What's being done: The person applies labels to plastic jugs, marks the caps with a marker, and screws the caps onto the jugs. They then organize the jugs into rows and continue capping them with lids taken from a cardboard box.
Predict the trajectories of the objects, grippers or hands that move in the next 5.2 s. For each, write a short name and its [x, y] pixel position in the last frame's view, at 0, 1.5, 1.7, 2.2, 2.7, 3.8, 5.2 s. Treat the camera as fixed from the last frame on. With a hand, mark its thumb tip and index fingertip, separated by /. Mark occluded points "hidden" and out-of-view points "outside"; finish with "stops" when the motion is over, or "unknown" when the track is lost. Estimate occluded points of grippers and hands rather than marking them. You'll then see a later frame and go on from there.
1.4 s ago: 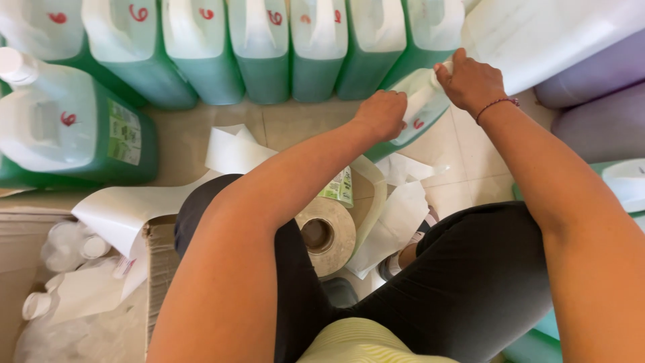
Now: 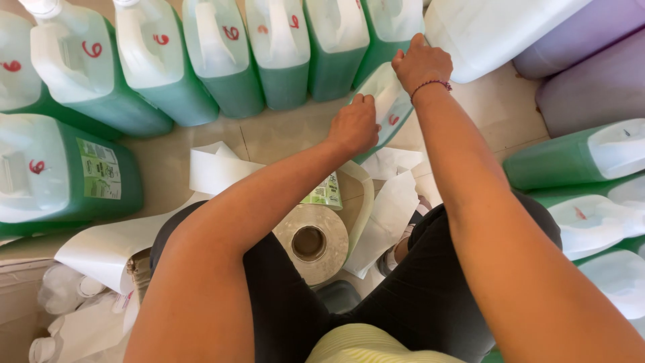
plastic jug of green liquid: [385, 106] [423, 92] [446, 70] [470, 16] [473, 1] [437, 23] [437, 23]
plastic jug of green liquid with black mark: [579, 156] [579, 156] [579, 156] [579, 156] [579, 156] [579, 156] [405, 116]
roll of green printed labels: [309, 242] [309, 242] [309, 242] [309, 242] [309, 242] [309, 253] [312, 263]
left hand: [378, 130]/[369, 110] [413, 99]/[408, 90] [444, 81]/[437, 71] [492, 30]/[464, 33] [486, 40]/[471, 8] [297, 195]/[302, 177] [330, 240]/[334, 217]
right hand: [401, 53]/[419, 53] [423, 108]/[411, 113] [451, 92]/[433, 93] [486, 50]/[467, 47] [490, 33]/[469, 30] [539, 138]/[548, 135] [415, 108]/[413, 85]

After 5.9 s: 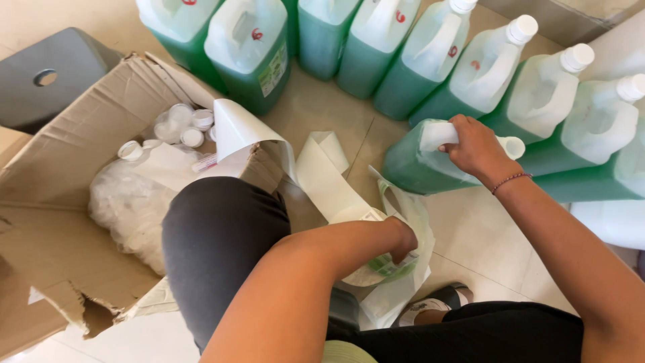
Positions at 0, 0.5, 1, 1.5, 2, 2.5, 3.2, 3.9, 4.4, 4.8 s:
plastic jug of green liquid with black mark: [438, 156] [444, 151] [453, 163] [452, 162] [450, 167] [466, 152] [462, 150] [466, 152] [472, 153] [472, 153]
roll of green printed labels: [371, 267] [387, 244] stops
small white plastic cap: hidden hidden hidden hidden hidden [277, 93] [530, 130] [512, 135] [510, 138] [516, 141]
left hand: [392, 262]/[402, 254] [412, 219]/[423, 208] unknown
right hand: [441, 147]/[451, 129] [447, 142]/[454, 110] [459, 160]/[469, 119] [458, 159]/[470, 127] [455, 169]/[458, 128] [411, 150]/[406, 111] [532, 124]/[535, 119] [515, 134]/[516, 136] [518, 135]/[521, 139] [523, 141]/[524, 143]

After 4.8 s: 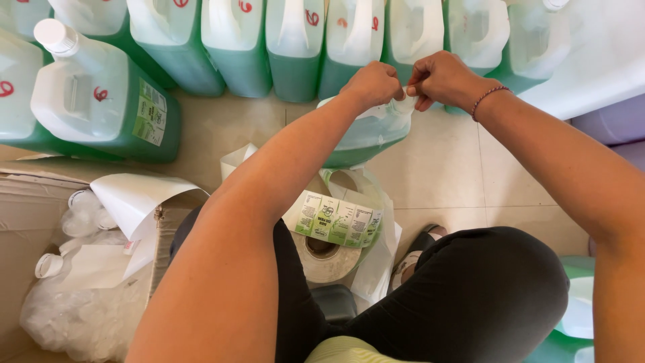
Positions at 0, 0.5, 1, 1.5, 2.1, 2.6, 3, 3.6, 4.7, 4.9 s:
small white plastic cap: [405, 93] [400, 89] [401, 89] [400, 91] [397, 91] [399, 87] [416, 102] [404, 91] [401, 101] [405, 97]
left hand: [399, 99]/[394, 94] [392, 95]/[389, 84] [393, 92]/[393, 87] [393, 92]/[390, 88] [390, 100]/[389, 92] [391, 93]/[391, 88] [406, 101]/[408, 96] [400, 95]/[397, 89] [399, 97]/[400, 92] [401, 97]/[402, 91]
right hand: [411, 90]/[412, 91] [404, 86]/[402, 86] [404, 87]/[409, 87] [408, 87]/[408, 89] [404, 91]/[404, 93] [405, 88]/[403, 90] [423, 94]/[424, 99] [414, 103]/[415, 98] [408, 105]/[408, 93] [409, 105]/[414, 91]

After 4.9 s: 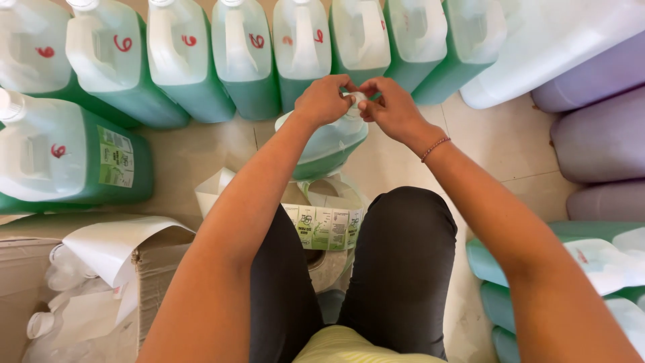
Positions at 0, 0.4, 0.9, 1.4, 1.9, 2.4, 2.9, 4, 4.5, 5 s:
plastic jug of green liquid with black mark: [324, 139] [324, 139] [324, 139] [324, 139] [324, 139] [324, 139] [324, 139] [325, 128] stops
left hand: [352, 99]/[352, 93] [344, 102]/[352, 93] [351, 107]/[353, 91] [347, 106]/[350, 92] [350, 102]/[352, 89] [347, 94]/[349, 82] [354, 99]/[353, 87] [372, 61]/[371, 68] [379, 65]/[365, 87] [388, 64]/[374, 87]
right hand: [361, 105]/[363, 92] [363, 100]/[363, 98] [361, 98]/[365, 97] [363, 107]/[360, 100] [361, 91]/[354, 90] [356, 90]/[358, 84] [364, 91]/[368, 90] [367, 89]/[366, 95] [344, 132]/[351, 96] [340, 125]/[343, 102]

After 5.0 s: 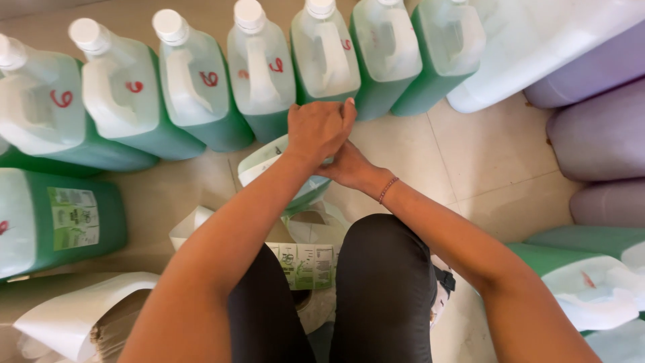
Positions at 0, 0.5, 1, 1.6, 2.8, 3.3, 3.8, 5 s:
plastic jug of green liquid with black mark: [287, 173] [292, 179] [290, 184] [273, 203] stops
small white plastic cap: hidden hidden [323, 158] [296, 187] stops
green jug marked with red 6: [55, 109] [55, 109] [55, 109] [55, 109] [55, 109] [55, 109] [55, 109] [66, 128]
left hand: [350, 104]/[338, 128] [346, 109]/[331, 132] [334, 88]/[337, 106] outside outside outside outside outside
right hand: [307, 172]/[309, 142] [308, 172]/[305, 142] [305, 170]/[317, 126] [281, 123]/[284, 94] [91, 146]/[117, 112] [119, 154]/[147, 120] [99, 165]/[132, 132] [122, 143]/[137, 146]

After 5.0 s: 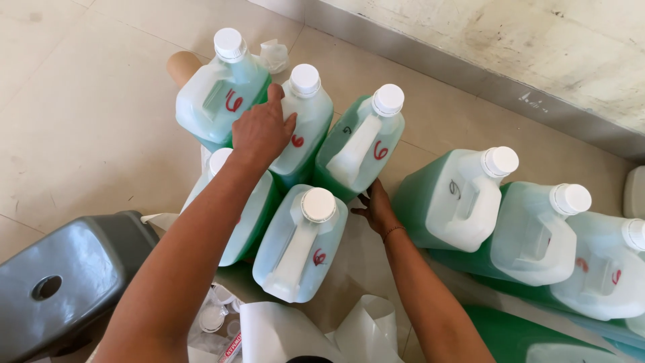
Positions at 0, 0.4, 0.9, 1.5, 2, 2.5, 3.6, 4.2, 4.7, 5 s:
labeled green jug marked with red 6: [300, 245] [300, 245] [300, 245] [300, 245] [290, 257] [248, 245] [295, 275] stops
green jug marked with red 6: [234, 210] [234, 210] [234, 210] [234, 210] [223, 231] [187, 212] [231, 266] stops
green jug marked with red 6: [300, 126] [296, 159] [296, 159] [301, 138] [294, 128] stops
green jug marked with red 6: [456, 202] [456, 202] [456, 202] [456, 202] [456, 202] [456, 202] [456, 202] [452, 210] [425, 185] [421, 170]
green jug marked with red 6: [529, 237] [529, 237] [529, 237] [529, 237] [529, 237] [529, 237] [529, 237] [517, 231] [482, 210] [480, 197]
left hand: [295, 118]/[278, 98] [375, 161]/[356, 151] [343, 122]/[310, 102] [308, 111]/[282, 85] [235, 207]/[209, 185] [191, 187]/[163, 165] [475, 194]/[456, 166] [475, 204]/[463, 175] [439, 173]/[437, 143] [436, 150]/[426, 120]
right hand: [373, 174]/[365, 174] [386, 152]/[371, 157] [384, 165]/[361, 171] [381, 165]/[368, 169] [337, 237]/[314, 237] [303, 223]/[281, 225] [561, 269]/[558, 253] [508, 228]/[504, 219] [471, 200]/[466, 194] [473, 183]/[466, 181]

